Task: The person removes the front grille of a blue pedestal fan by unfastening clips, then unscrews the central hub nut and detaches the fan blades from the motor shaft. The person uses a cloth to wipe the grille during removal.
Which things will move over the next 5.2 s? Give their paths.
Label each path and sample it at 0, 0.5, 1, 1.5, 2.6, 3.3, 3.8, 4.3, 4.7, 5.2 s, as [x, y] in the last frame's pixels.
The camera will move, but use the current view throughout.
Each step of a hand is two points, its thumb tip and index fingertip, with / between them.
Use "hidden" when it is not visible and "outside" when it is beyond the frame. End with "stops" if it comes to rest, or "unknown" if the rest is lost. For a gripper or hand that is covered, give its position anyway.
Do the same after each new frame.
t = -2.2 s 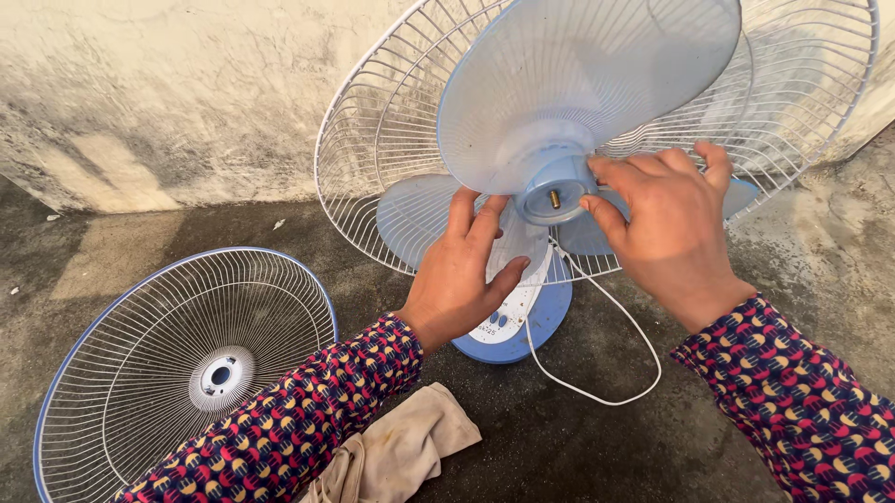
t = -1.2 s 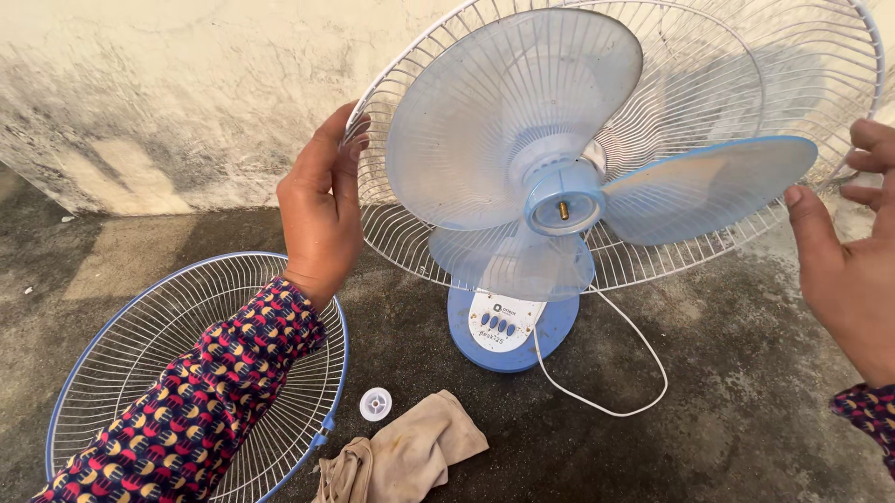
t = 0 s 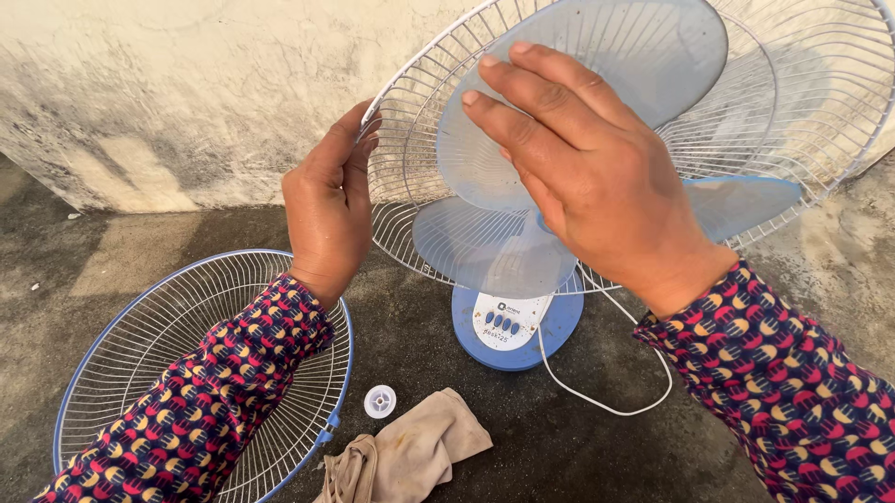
left hand: [366, 140]/[369, 102] [364, 146]/[366, 109] [365, 146]/[364, 109] [363, 145]/[362, 110] [563, 226]/[565, 160] [560, 211]/[560, 169] [561, 218]/[564, 168] [561, 216]/[561, 170] [559, 220]/[559, 164] [562, 214]/[558, 151]
right hand: [513, 150]/[484, 105] [611, 280]/[622, 279] [574, 225]/[624, 180] [591, 233]/[631, 200] [577, 218]/[590, 206] [574, 220]/[590, 205] [576, 225]/[586, 205] [579, 230]/[591, 211] [573, 217]/[582, 200] [569, 210]/[581, 192]

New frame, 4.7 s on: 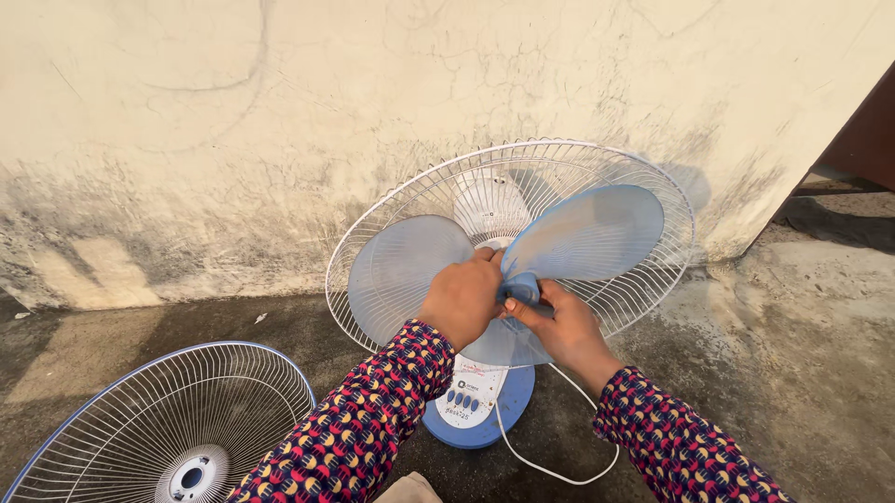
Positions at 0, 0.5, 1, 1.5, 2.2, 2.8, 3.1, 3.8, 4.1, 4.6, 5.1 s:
translucent blue three-blade fan propeller: [516, 289] [508, 285] [513, 297] [517, 299] [518, 302] [515, 300] [514, 297] [509, 303] stops
left hand: [501, 311]/[498, 268] [504, 305]/[497, 257] [505, 310]/[501, 271] [513, 309]/[503, 276] [500, 312]/[500, 283] [507, 320]/[497, 289] [509, 321]/[495, 302] [458, 293]/[446, 272] [450, 313]/[435, 292] [453, 328]/[445, 314] [454, 338]/[445, 325]
right hand: [512, 308]/[520, 293] [509, 302]/[519, 287] [510, 316]/[525, 299] [516, 312]/[530, 302] [515, 318]/[533, 307] [526, 314]/[537, 294] [528, 311]/[539, 289] [502, 323]/[541, 292] [508, 321]/[532, 288] [518, 321]/[533, 292] [519, 314]/[527, 279]

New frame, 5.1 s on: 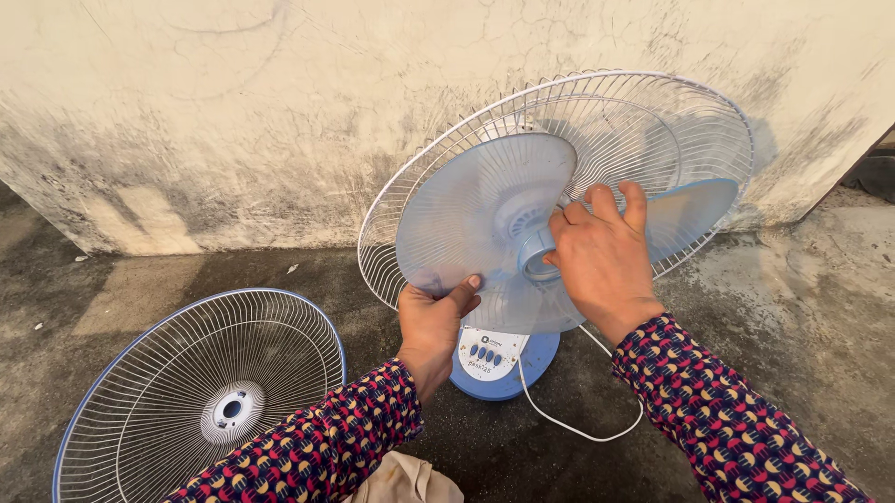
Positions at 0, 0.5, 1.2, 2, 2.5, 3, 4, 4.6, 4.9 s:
left hand: [478, 279]/[469, 266] [470, 246]/[461, 234] [496, 218]/[435, 140] [458, 249]/[370, 211] [461, 274]/[380, 255] [454, 271]/[377, 195] [515, 278]/[490, 219] [524, 276]/[503, 237] [526, 279]/[503, 243]
right hand: [547, 256]/[558, 218] [538, 258]/[563, 229] [538, 258]/[569, 231] [540, 256]/[552, 205] [520, 265]/[511, 205] [555, 263]/[668, 192] [533, 252]/[599, 184] [539, 257]/[557, 191] [540, 258]/[553, 192]

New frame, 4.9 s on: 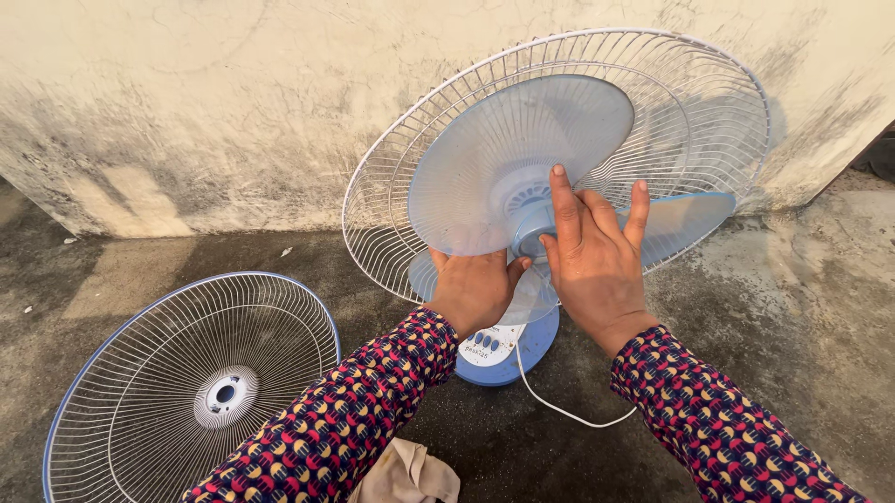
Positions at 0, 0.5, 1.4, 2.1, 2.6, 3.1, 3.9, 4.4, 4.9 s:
translucent blue three-blade fan propeller: [534, 226] [531, 227] [530, 219] [530, 230] [541, 230] [542, 222] [551, 221] [548, 232] [541, 227]
left hand: [528, 261]/[504, 223] [498, 259]/[474, 225] [495, 254]/[492, 250] [498, 251]/[506, 287] [545, 292]/[532, 303] [541, 253]/[558, 173] [552, 235]/[557, 190] [540, 234]/[522, 216] [527, 247]/[516, 205]
right hand: [543, 240]/[561, 169] [540, 239]/[543, 169] [549, 228]/[523, 160] [548, 227]/[500, 178] [560, 237]/[573, 166] [566, 240]/[557, 188] [557, 234]/[554, 210] [580, 233]/[596, 189] [553, 244]/[609, 193]

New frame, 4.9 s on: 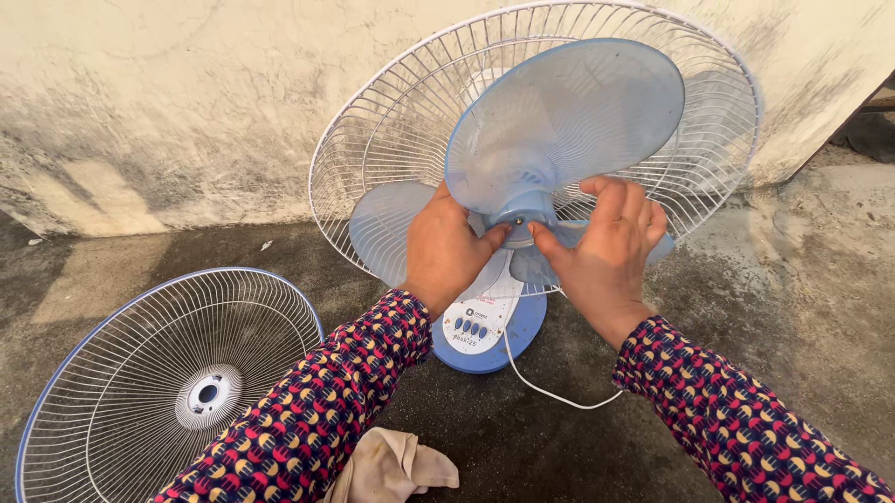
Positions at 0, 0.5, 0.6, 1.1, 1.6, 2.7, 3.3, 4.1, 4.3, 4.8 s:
left hand: [506, 233]/[494, 191] [511, 237]/[496, 202] [513, 235]/[494, 197] [516, 241]/[498, 215] [524, 278]/[480, 222] [513, 298]/[504, 281] [468, 271]/[501, 223] [500, 300]/[510, 255] [505, 269]/[508, 237] [508, 269]/[518, 234]
right hand: [533, 230]/[587, 176] [526, 231]/[554, 198] [527, 230]/[555, 198] [528, 226]/[555, 194] [529, 228]/[547, 190] [529, 228]/[540, 181] [524, 227]/[537, 196] [533, 209]/[537, 192] [533, 204]/[537, 189] [527, 219]/[533, 193]

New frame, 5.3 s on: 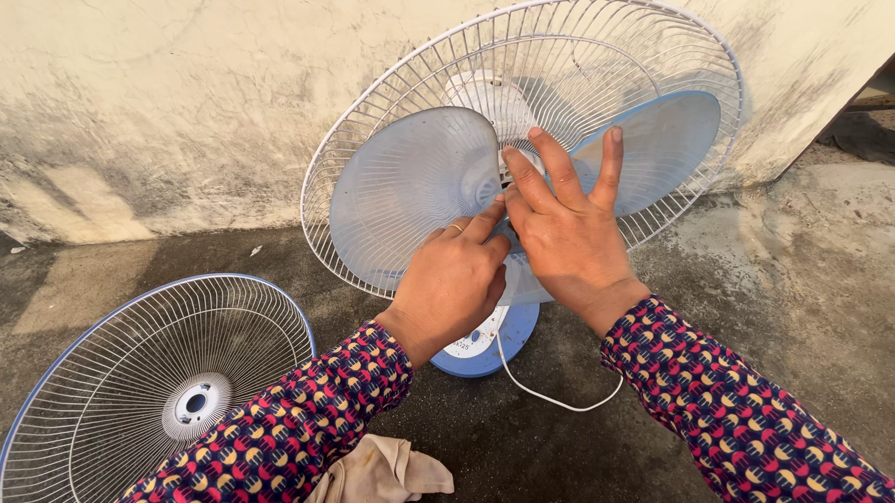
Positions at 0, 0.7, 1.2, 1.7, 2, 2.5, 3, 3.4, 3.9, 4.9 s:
left hand: [498, 271]/[501, 253] [488, 292]/[485, 282] [480, 283]/[480, 236] [494, 260]/[486, 200] [500, 253]/[480, 187] [510, 269]/[472, 212] [503, 261]/[471, 240] [505, 264]/[475, 227] [498, 271]/[466, 237] [504, 254]/[484, 217]
right hand: [519, 217]/[519, 200] [519, 220]/[503, 187] [536, 229]/[591, 181] [523, 227]/[544, 200] [511, 229]/[539, 198] [516, 231]/[536, 190] [569, 481]/[575, 246] outside/[645, 316] [890, 462]/[885, 274] [560, 282]/[618, 214]

